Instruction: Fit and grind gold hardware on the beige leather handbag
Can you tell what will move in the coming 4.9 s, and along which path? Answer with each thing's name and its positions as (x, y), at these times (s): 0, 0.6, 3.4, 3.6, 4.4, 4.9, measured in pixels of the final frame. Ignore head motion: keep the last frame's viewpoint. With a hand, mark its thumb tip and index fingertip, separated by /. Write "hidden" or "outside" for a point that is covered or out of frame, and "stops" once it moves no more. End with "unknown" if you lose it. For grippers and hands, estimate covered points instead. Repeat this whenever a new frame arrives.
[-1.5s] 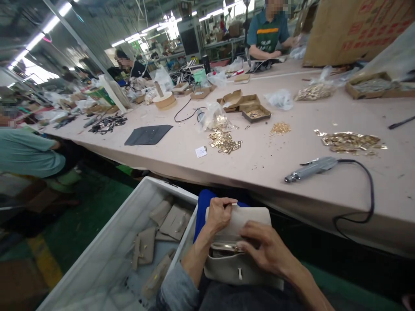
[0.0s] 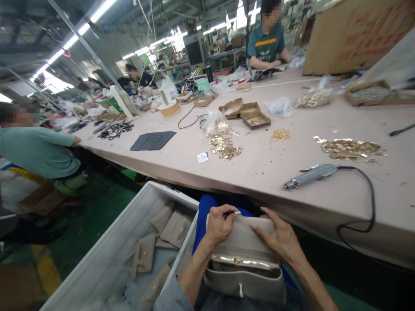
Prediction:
beige leather handbag: (245, 257) (242, 239) hidden hidden (242, 246) (241, 253)
small gold clasp plate: hidden hidden (373, 161) (373, 163) (316, 180) (252, 194)
left hand: (235, 214)/(240, 214) (238, 207)/(233, 208) unknown
right hand: (256, 223)/(262, 208) (254, 221)/(252, 215) (377, 166)/(370, 159) (376, 166)/(376, 164) (318, 184)/(323, 189) (250, 199)/(256, 205)

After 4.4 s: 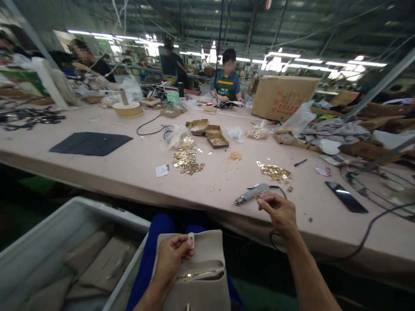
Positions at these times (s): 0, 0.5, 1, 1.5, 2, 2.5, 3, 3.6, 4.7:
beige leather handbag: (196, 272) (194, 280) (191, 286) (190, 288) (190, 289) (187, 289) (188, 290) (191, 291) (193, 291)
small gold clasp plate: (258, 198) (210, 212) (196, 233) (193, 238) (194, 241) (189, 241) (190, 241) (191, 247) (192, 248)
left hand: (195, 238)/(193, 239) (196, 237)/(192, 240) (195, 240)/(194, 240) (194, 241)/(195, 238) (193, 243)/(195, 239) (193, 244)/(196, 241) (193, 247)/(196, 241) (193, 241)/(194, 245) (191, 241)/(191, 245)
right hand: (260, 201)/(262, 205) (208, 217)/(213, 223) (198, 225)/(199, 223) (195, 242)/(200, 243) (194, 235)/(197, 230) (189, 236)/(192, 236) (189, 239)/(192, 237) (188, 246)/(193, 250) (189, 252)/(195, 264)

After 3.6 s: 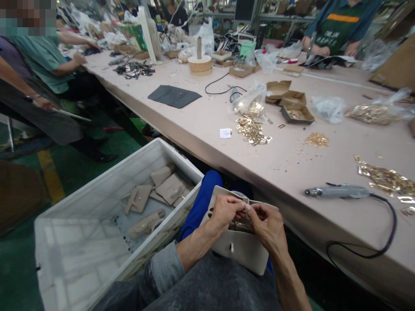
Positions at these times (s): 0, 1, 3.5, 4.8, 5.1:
small gold clasp plate: (246, 206) (246, 208) (245, 210) (245, 200) (250, 197)
left hand: (249, 203)/(247, 206) (246, 202)/(244, 205) (247, 205)/(238, 204) unknown
right hand: (246, 205)/(246, 210) (245, 209)/(245, 220) (244, 212)/(246, 216) (251, 200)/(244, 200) (253, 188)/(252, 195)

